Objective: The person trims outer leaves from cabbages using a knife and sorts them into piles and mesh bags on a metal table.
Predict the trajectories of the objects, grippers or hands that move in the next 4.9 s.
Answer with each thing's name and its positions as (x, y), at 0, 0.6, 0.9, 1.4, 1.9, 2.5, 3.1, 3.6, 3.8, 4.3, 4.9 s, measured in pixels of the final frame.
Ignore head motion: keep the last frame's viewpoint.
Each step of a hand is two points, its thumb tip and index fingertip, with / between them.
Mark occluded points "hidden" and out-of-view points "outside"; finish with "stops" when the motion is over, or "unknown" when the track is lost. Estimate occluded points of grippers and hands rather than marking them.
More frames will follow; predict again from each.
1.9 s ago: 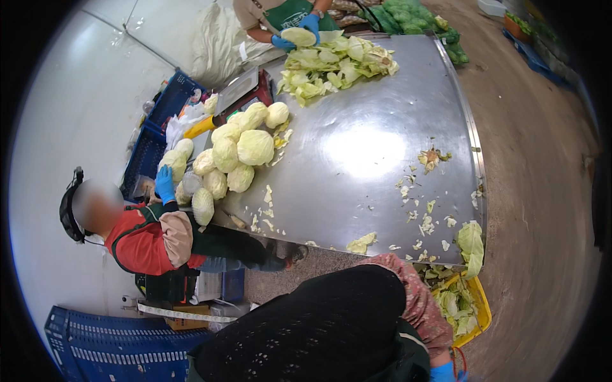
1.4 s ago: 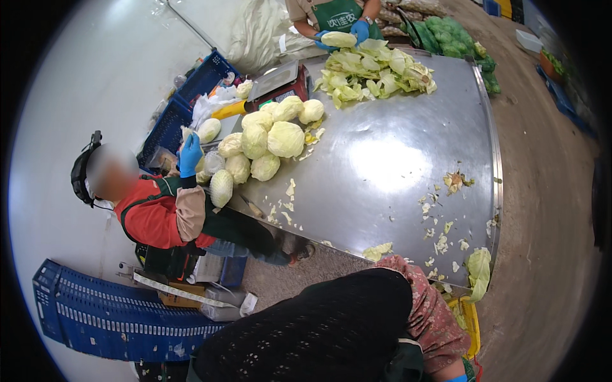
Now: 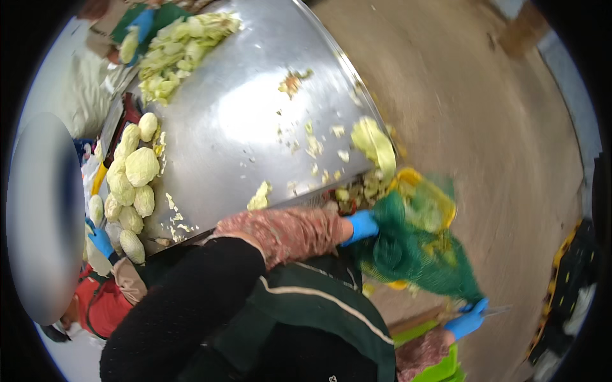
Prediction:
empty green mesh bag: (421, 253) (369, 268) (362, 262) (371, 241) (348, 222) hidden hidden hidden hidden hidden hidden
knife with a wooden handle: (486, 311) (353, 312) hidden hidden hidden hidden hidden (323, 230) (350, 220) (351, 211) (362, 216)
left hand: (381, 229)/(386, 221) (353, 279)/(356, 279) (354, 278)/(357, 273) (257, 146)/(249, 129) (244, 177)/(247, 171) (249, 176)/(236, 157) (269, 173)/(251, 149) (283, 176)/(266, 150) (289, 175)/(272, 146) (287, 194)/(277, 159) (288, 195)/(281, 161)
right hand: (483, 299)/(475, 297) (374, 280)/(373, 275) (368, 273)/(367, 270) (375, 246)/(373, 245) (340, 219)/(341, 220) (264, 154)/(269, 148) (272, 158)/(272, 156) (322, 206)/(315, 202) (343, 210)/(335, 205) (338, 208)/(331, 206) (353, 210)/(346, 209)

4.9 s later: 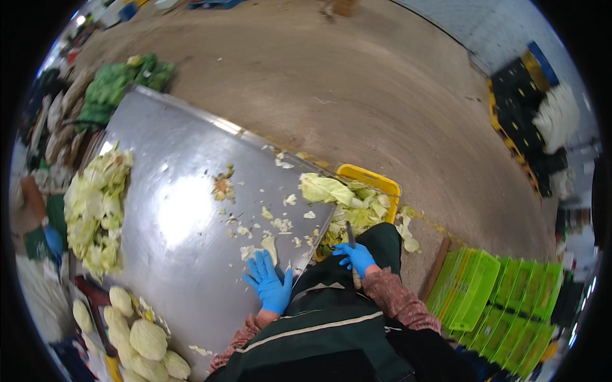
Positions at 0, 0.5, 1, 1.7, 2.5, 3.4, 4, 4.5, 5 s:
knife with a wooden handle: (352, 243) (349, 224) (344, 209) (345, 212) (342, 197) hidden hidden hidden hidden
pale cabbage leaf scraps: (268, 248) (268, 248) (264, 257) (249, 173) (302, 225) stops
left hand: (291, 273)/(265, 252) (291, 272)/(270, 252) (277, 267)/(273, 253) (254, 190)/(248, 177) (215, 342)/(216, 344) (141, 288)/(135, 302) (211, 253)/(197, 243) (277, 274)/(259, 257) (260, 267)/(244, 254)
right hand: (343, 245)/(336, 247) (340, 231)/(341, 223) (330, 215)/(339, 204) (328, 215)/(348, 202) (330, 199)/(347, 187) (351, 202)/(358, 190) (354, 196)/(365, 184) (345, 204)/(346, 192) (339, 187)/(345, 173)

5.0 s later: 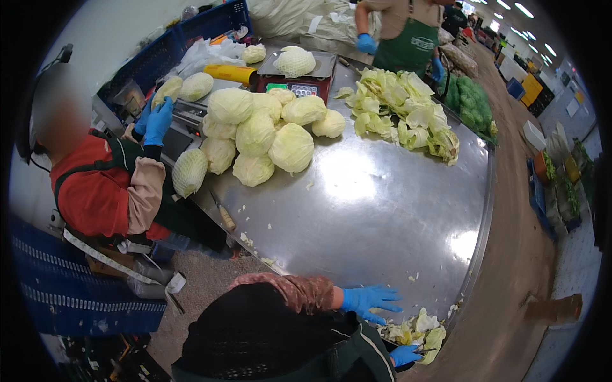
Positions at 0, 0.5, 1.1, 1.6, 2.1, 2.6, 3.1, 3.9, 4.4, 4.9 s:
knife with a wooden handle: hidden hidden (390, 362) (395, 369) (395, 366) (395, 362) (395, 359) (401, 360) (435, 272) (419, 290)
green mesh bag of cabbages: hidden hidden hidden hidden (551, 156) (551, 156) (551, 156) (453, 190) (462, 195) (468, 208)
small pale green cabbage leaf: hidden hidden (361, 177) (361, 177) (384, 196) hidden hidden hidden hidden hidden
left hand: (378, 297)/(390, 283) (344, 231)/(341, 217) (343, 308)/(330, 305) (390, 300)/(393, 295) (377, 200)/(376, 197) (401, 320)/(419, 312) (366, 274)/(374, 256) (352, 152)/(343, 144) (356, 145)/(349, 149) (359, 185)/(345, 180)
right hand: (408, 344)/(419, 347) (408, 347)/(419, 350) (394, 351)/(392, 349) (379, 362)/(380, 360) (380, 359)/(380, 359) (376, 368)/(373, 366) (388, 353)/(387, 352) (394, 356)/(394, 354) (431, 280)/(440, 271) (410, 290)/(411, 293)

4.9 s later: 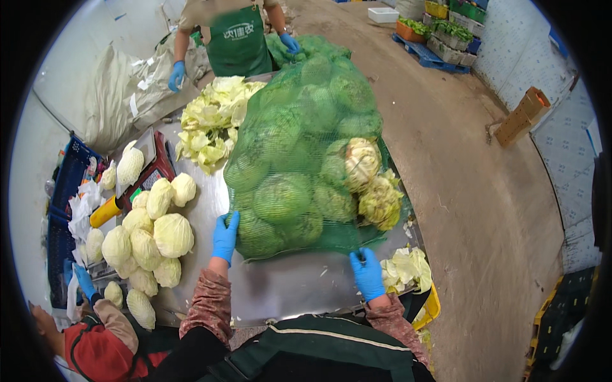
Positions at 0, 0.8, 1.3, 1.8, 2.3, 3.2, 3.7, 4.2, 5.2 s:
knife with a wooden handle: (359, 246) (384, 239) (324, 89) (306, 109) (365, 227) (328, 276) (308, 299) (380, 288) (403, 239)
green mesh bag of cabbages: (306, 162) (298, 160) (287, 161) (285, 165) (291, 169) (312, 192) (312, 170) (320, 168) (320, 168)
blemished yellow-green cabbage: (381, 201) (381, 201) (381, 201) (381, 201) (381, 201) (381, 201) (381, 201) (394, 219) (382, 227)
left hand: (237, 213)/(230, 215) (349, 227)/(349, 225) (361, 249)/(358, 246) (351, 251)/(351, 250) (351, 271)/(349, 270) (321, 301)/(317, 298) (224, 251)/(226, 251) (397, 215)/(393, 193) (382, 232)/(363, 203)
right hand: (347, 255)/(354, 254) (374, 258)/(379, 245) (340, 102)/(332, 87) (316, 111)/(317, 110) (390, 241)/(375, 233) (317, 300)/(320, 295) (316, 312)/(319, 307) (364, 299)/(362, 304) (390, 238)/(389, 236)

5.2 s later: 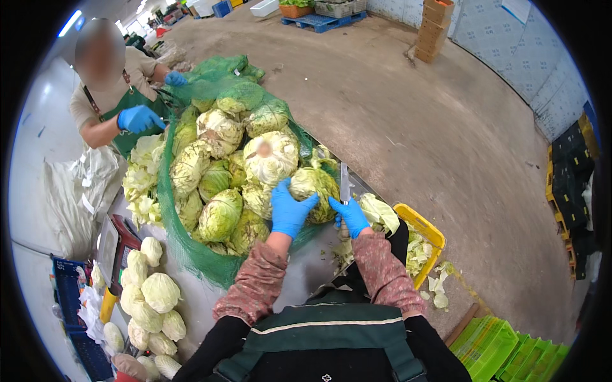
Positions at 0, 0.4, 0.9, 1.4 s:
knife with a wooden handle: (344, 193) (400, 237) (449, 279) (415, 260)
blemished yellow-green cabbage: (314, 193) (321, 209) (429, 266) hidden
large pale cabbage: (271, 158) (271, 158) (271, 158) (346, 203)
left hand: (315, 198)/(286, 181) (349, 255)/(349, 234) (387, 241)/(388, 210) (345, 191)/(341, 178)
right hand: (329, 199)/(332, 198) (348, 224)/(339, 211) (436, 285)/(436, 278) (399, 264)/(400, 256)

